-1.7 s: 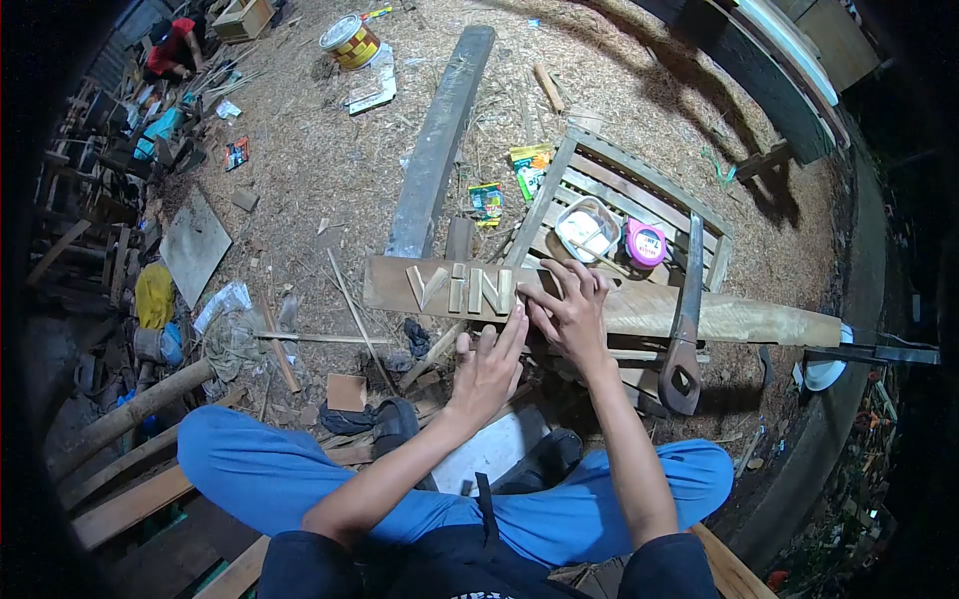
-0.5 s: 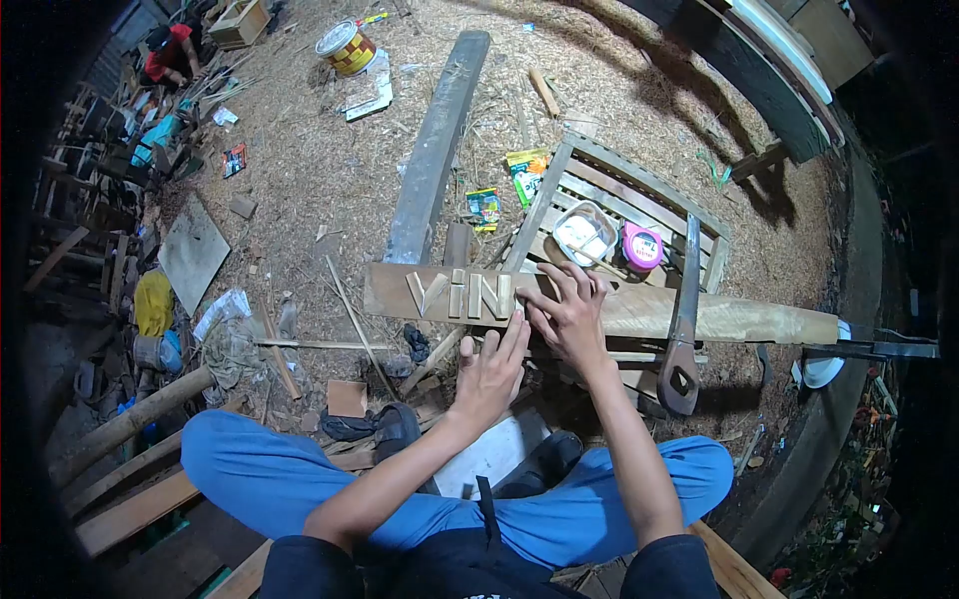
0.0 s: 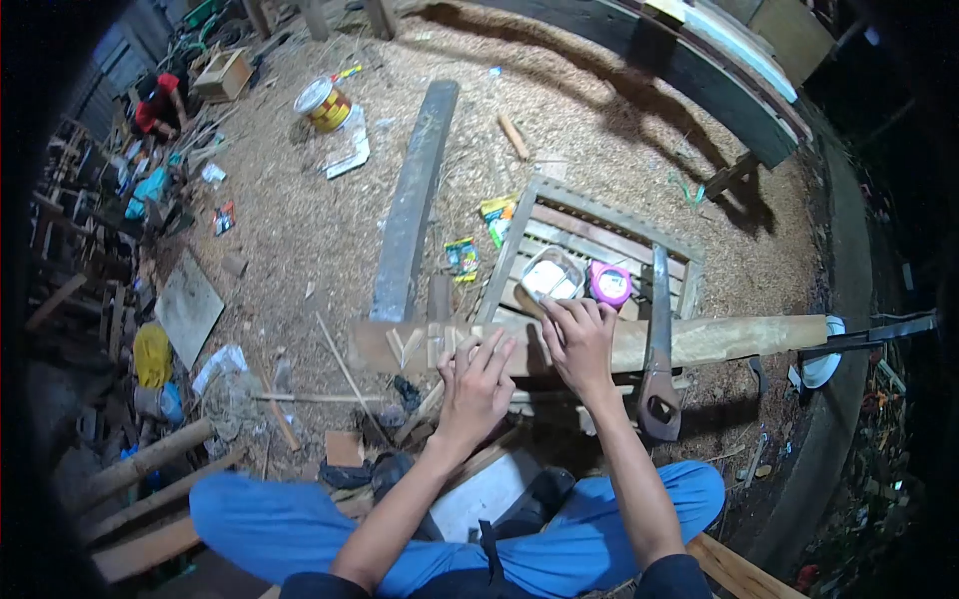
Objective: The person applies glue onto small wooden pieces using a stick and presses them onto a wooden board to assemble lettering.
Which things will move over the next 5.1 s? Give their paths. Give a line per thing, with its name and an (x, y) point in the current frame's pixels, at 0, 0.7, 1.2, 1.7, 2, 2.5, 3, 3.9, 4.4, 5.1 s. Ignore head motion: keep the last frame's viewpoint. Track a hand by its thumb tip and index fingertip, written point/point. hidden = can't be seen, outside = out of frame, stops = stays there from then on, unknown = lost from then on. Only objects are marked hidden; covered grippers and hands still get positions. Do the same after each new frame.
flat wooden glue stick: (530, 304) (564, 265) (561, 305) stops
thin wooden sliver: hidden hidden hidden (506, 355) (504, 361) (513, 359) (504, 367) (489, 363) stops
left hand: (504, 382)/(512, 342) (526, 323)/(529, 292) (493, 352)/(499, 321) (478, 401)/(492, 366) (482, 402)/(495, 371) (484, 394)/(496, 364) (467, 383)/(462, 335) (459, 395)/(462, 366) stops
right hand: (544, 322)/(545, 301) (567, 280)/(567, 281) (581, 325)/(583, 319) (520, 369)/(526, 367) (514, 381)/(520, 380) (519, 387)/(527, 385) (514, 395)/(521, 393) (493, 384)/(498, 385) (488, 394)/(490, 391) (489, 394)/(491, 392)

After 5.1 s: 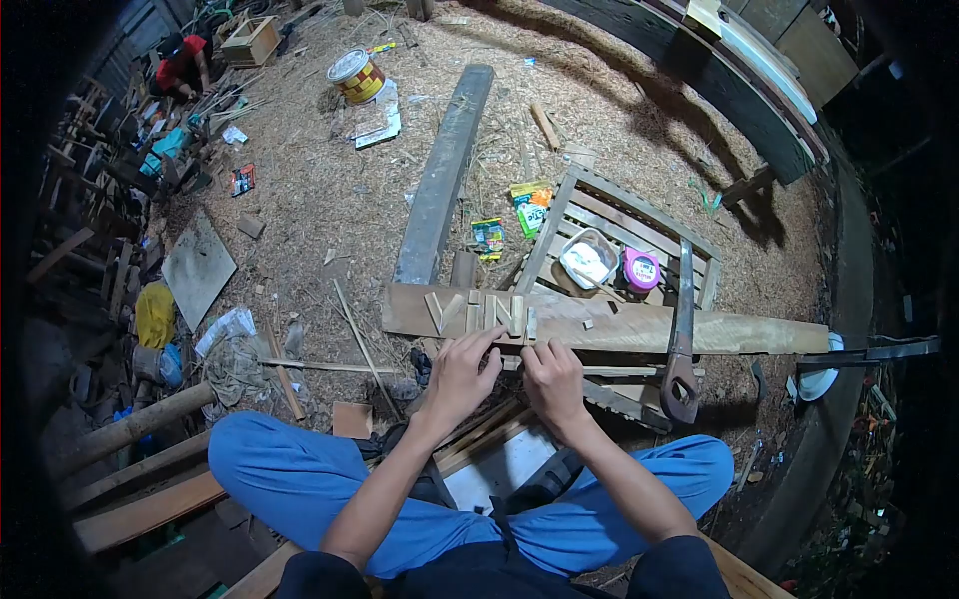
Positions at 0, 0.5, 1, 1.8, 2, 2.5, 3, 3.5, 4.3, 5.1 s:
thin wooden sliver: (526, 337) (527, 337) (528, 340) (529, 347) (546, 332) (584, 312) (590, 308) (594, 298) (607, 278) (595, 308)
left hand: (496, 354)/(500, 329) (496, 353)/(501, 329) (499, 352)/(502, 328) (498, 349)/(501, 326) (502, 346)/(509, 323) (528, 361)/(544, 331) (525, 357)/(542, 324) (540, 347)/(555, 319) (570, 338)/(581, 313) (528, 332)/(535, 307)
right hand: (527, 362)/(530, 360) (528, 363)/(531, 362) (529, 367)/(531, 364) (530, 377)/(535, 377) (554, 348)/(559, 353) (602, 319)/(604, 307) (600, 317)/(603, 300) (606, 302)/(609, 284) (612, 290)/(614, 277) (599, 321)/(601, 308)

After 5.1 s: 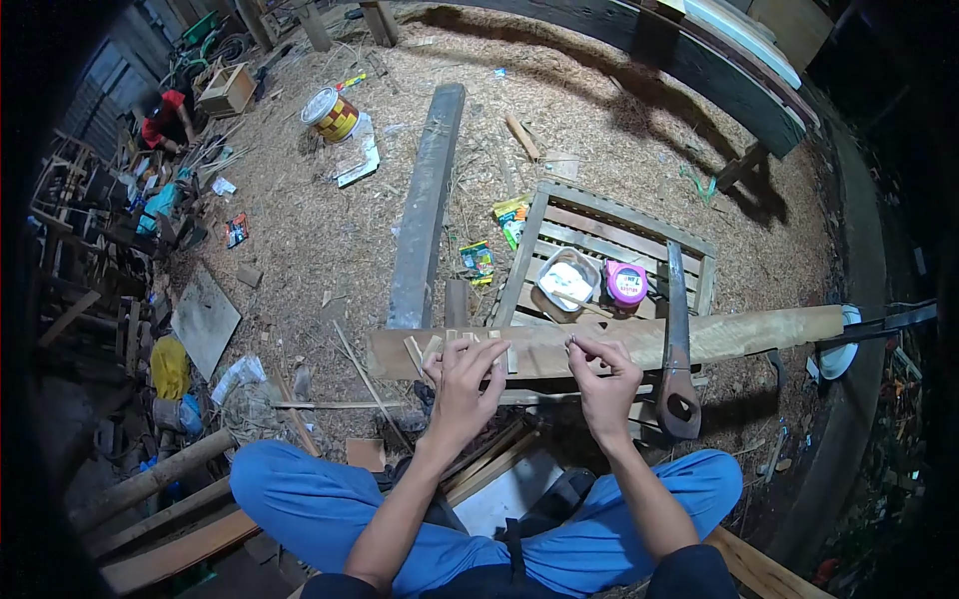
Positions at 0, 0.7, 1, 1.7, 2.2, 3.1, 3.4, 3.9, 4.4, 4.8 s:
thin wooden sliver: (569, 338) hidden hidden (545, 340) (531, 351) (525, 352) (526, 353) (526, 355) (525, 364) (525, 352)
left hand: (501, 370)/(506, 344) (503, 402)/(512, 363) (505, 411)/(520, 371) (506, 410)/(518, 367) (508, 411)/(517, 371) (501, 399)/(511, 366) (503, 401)/(514, 369) stops
right hand: (575, 351)/(576, 338) (525, 375)/(525, 363) (524, 388)/(538, 362) (553, 368)/(556, 355) (544, 372)/(544, 351) (545, 370)/(541, 352) (544, 371)/(542, 355) (541, 372)/(539, 357) (538, 387)/(538, 370) (538, 373)/(537, 358)

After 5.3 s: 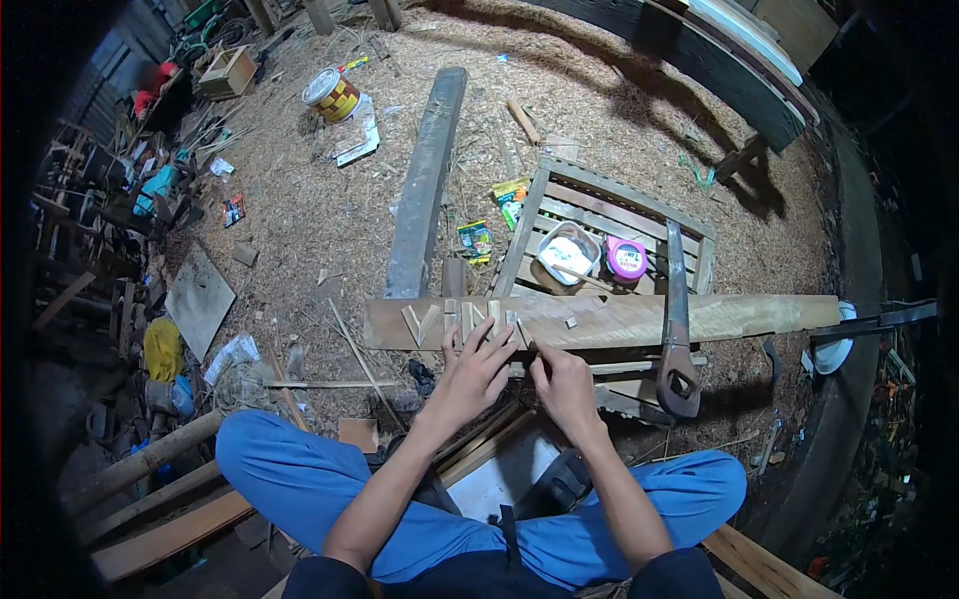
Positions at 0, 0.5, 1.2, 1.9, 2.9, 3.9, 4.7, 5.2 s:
thin wooden sliver: (523, 334) (521, 332) (521, 331) (521, 333) (544, 314) (591, 277) (585, 268) (578, 279)
left hand: (505, 373)/(514, 345) (505, 372)/(515, 344) (501, 375)/(511, 345) (500, 373)/(508, 344) (483, 355)/(492, 325) (535, 343)/(542, 317) (536, 341)/(543, 315) (509, 342)/(518, 308)
right hand: (536, 358)/(536, 342) (531, 358)/(533, 335) (531, 358)/(532, 339) (530, 360)/(531, 345) (547, 339)/(556, 327) (596, 291)/(600, 279) (589, 280)/(593, 272) (579, 293)/(585, 282)

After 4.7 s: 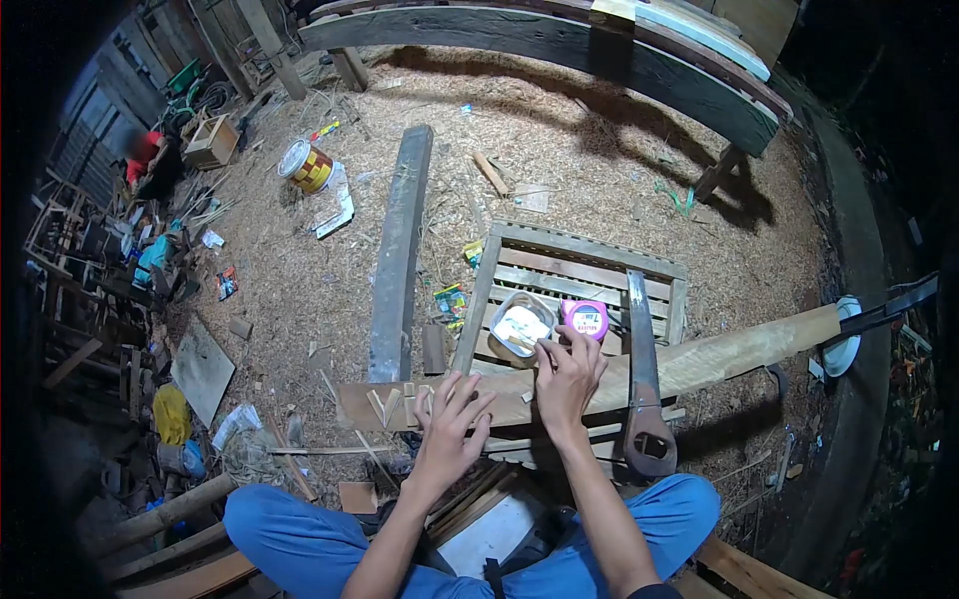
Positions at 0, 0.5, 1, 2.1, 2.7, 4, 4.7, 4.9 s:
thin wooden sliver: (535, 341) (516, 362) hidden hidden hidden hidden hidden hidden
small wooden letter strip: (463, 407) (463, 407) (463, 407) (463, 407) (459, 416) (443, 416) (479, 388) (472, 389)
left hand: (487, 421)/(492, 395) (455, 427)/(460, 395) (447, 463)/(455, 429) (413, 473)/(426, 441) (422, 443)/(419, 420) (418, 448)/(414, 438) (414, 431)/(413, 410) (421, 425)/(421, 405)
right hand: (539, 353)/(544, 344) (519, 376)/(524, 365) (468, 461)/(459, 450) (428, 464)/(420, 454) (449, 438)/(451, 432) (418, 449)/(418, 438) (460, 371)/(467, 365) (457, 374)/(462, 369)

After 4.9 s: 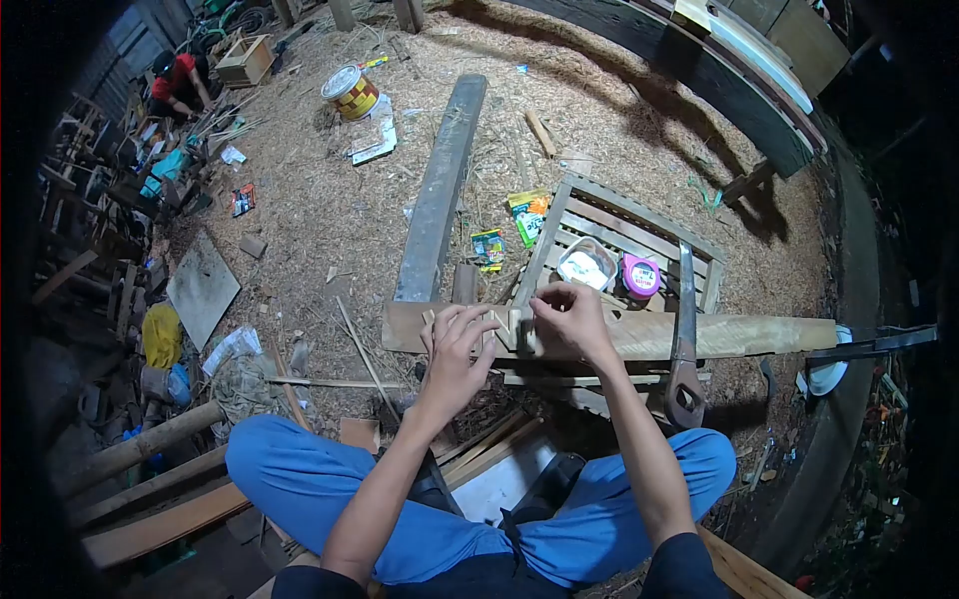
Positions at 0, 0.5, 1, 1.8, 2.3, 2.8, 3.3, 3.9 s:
left hand: (493, 347)/(497, 326) (522, 348)/(520, 333) (517, 339)/(510, 312) (508, 314)/(500, 312) (519, 328)/(518, 322) (501, 330)/(502, 317) (477, 340)/(479, 325) (476, 342)/(479, 327)
right hand: (531, 301)/(534, 298) (533, 326)/(537, 324) (524, 324)/(523, 315) (570, 307)/(568, 300) (533, 318)/(534, 305) (524, 300)/(529, 297) stops

